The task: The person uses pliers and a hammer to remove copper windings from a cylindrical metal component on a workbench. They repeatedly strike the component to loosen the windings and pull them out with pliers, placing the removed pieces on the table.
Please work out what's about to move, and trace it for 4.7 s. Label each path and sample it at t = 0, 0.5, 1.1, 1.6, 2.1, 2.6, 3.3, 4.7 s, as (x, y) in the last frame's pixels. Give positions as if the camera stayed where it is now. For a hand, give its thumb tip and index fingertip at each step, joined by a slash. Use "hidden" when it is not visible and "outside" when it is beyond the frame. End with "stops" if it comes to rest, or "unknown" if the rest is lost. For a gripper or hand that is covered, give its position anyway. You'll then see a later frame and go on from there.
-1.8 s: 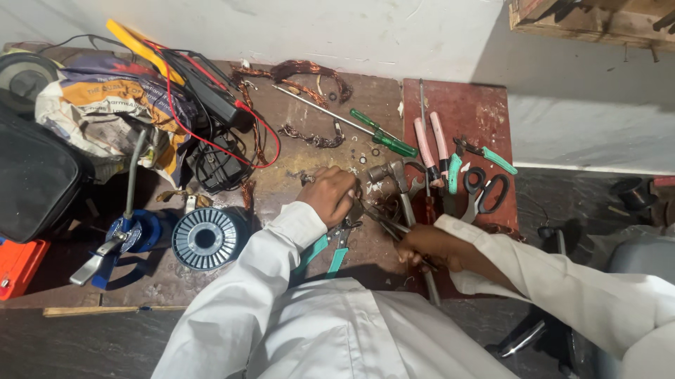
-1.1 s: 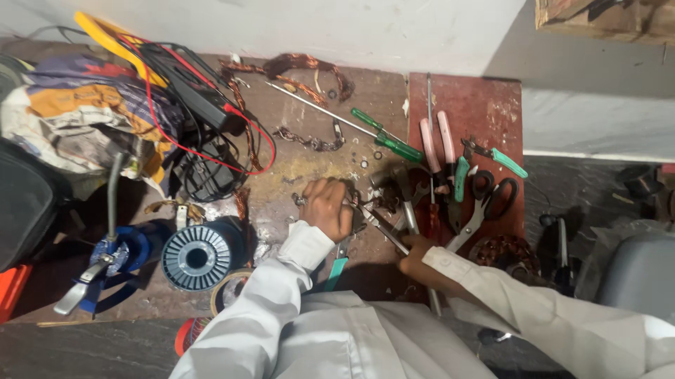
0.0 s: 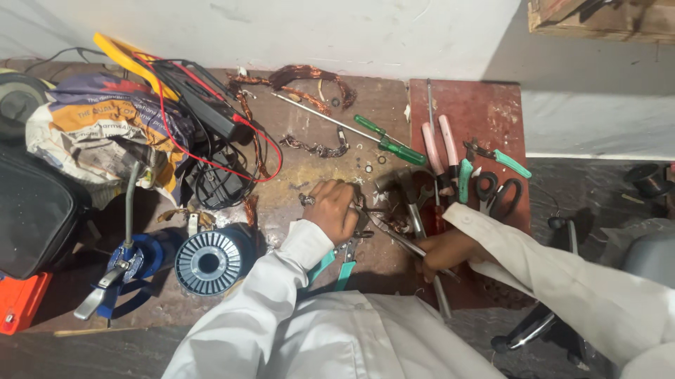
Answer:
metal pliers: (399, 237) (395, 237) (376, 236) (390, 234) (399, 236) (396, 239) (386, 229) (389, 223)
left hand: (349, 210)/(347, 199) (355, 211)/(353, 199) (357, 204)/(351, 197) (350, 209)/(348, 199) (366, 220)/(363, 207) (368, 223)/(365, 209) (339, 197)/(336, 193) (341, 199)/(340, 193)
right hand: (431, 279)/(421, 272) (412, 271)/(404, 260) (374, 268)/(376, 262) (408, 274)/(391, 257) (416, 261)/(418, 253) (405, 269)/(412, 263) (399, 260)/(401, 247) (413, 251)/(408, 248)

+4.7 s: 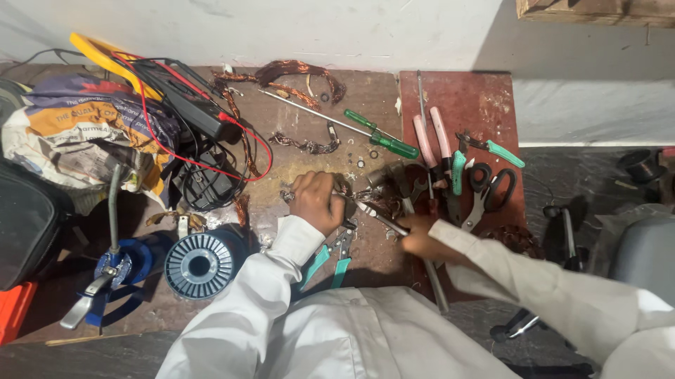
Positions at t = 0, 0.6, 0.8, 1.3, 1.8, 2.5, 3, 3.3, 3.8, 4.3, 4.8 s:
metal pliers: (383, 218) (370, 206) (365, 212) (374, 221) (383, 212) (381, 203) (372, 215) (370, 215) (367, 214) (371, 213) (378, 208)
left hand: (332, 195)/(331, 190) (320, 187)/(319, 182) (322, 187)/(322, 184) (331, 191)/(333, 182) (336, 193)/(337, 186) (327, 195)/(324, 190) (336, 193)/(333, 189) (330, 186)/(328, 186) stops
right hand: (407, 246)/(403, 243) (381, 240)/(385, 231) (369, 246)/(377, 231) (389, 265)/(377, 247) (405, 238)/(400, 233) (419, 215)/(415, 209) (393, 242)/(385, 236) (385, 246)/(384, 242) (372, 245)/(367, 238) (379, 241)/(377, 233) (395, 232)/(398, 232)

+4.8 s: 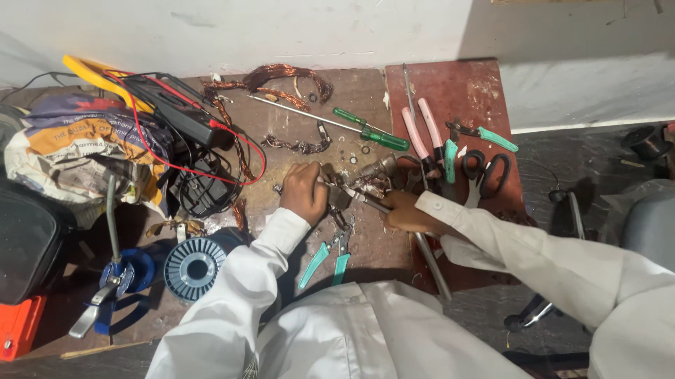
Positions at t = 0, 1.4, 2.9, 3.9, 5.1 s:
cylindrical metal stator with copper windings: (332, 193) (319, 181) (323, 182) (319, 206) (309, 215)
metal pliers: (371, 202) (383, 243) (345, 215) (375, 223) (359, 229)
left hand: (319, 181)/(316, 180) (287, 163)/(291, 166) (277, 167)/(294, 175) (301, 198)/(301, 198) (327, 234)/(288, 192)
right hand: (390, 224)/(393, 224) (392, 267)/(379, 257) (362, 218)/(360, 197) (407, 249)/(376, 218) (389, 248)/(364, 226)

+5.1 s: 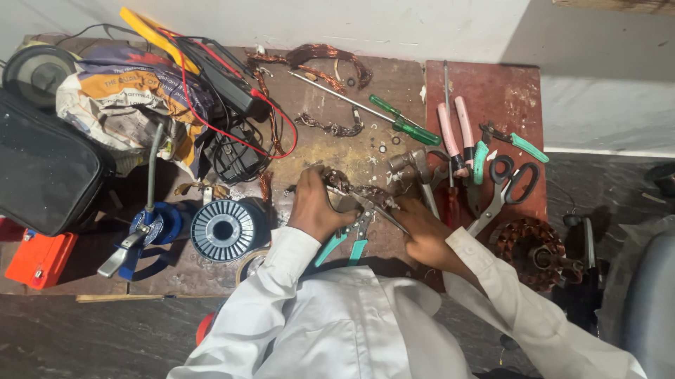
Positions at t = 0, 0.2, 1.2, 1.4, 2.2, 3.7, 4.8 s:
cylindrical metal stator with copper windings: (339, 192) (340, 193) (354, 185) (349, 184) (347, 196) (354, 195) (347, 179)
metal pliers: (384, 214) (385, 214) (389, 213) (389, 207) (396, 217) (400, 220) (383, 201)
left hand: (355, 213)/(322, 167) (353, 218)/(329, 176) (367, 205)/(341, 171) (361, 209)/(340, 168) (360, 221)/(337, 181) (364, 217)/(343, 183) (367, 189)/(334, 169)
right hand: (412, 236)/(390, 211) (414, 235)/(399, 221) (399, 243)/(392, 232) (407, 233)/(400, 225) (418, 235)/(418, 214) (411, 245)/(414, 213) (388, 232)/(393, 225)

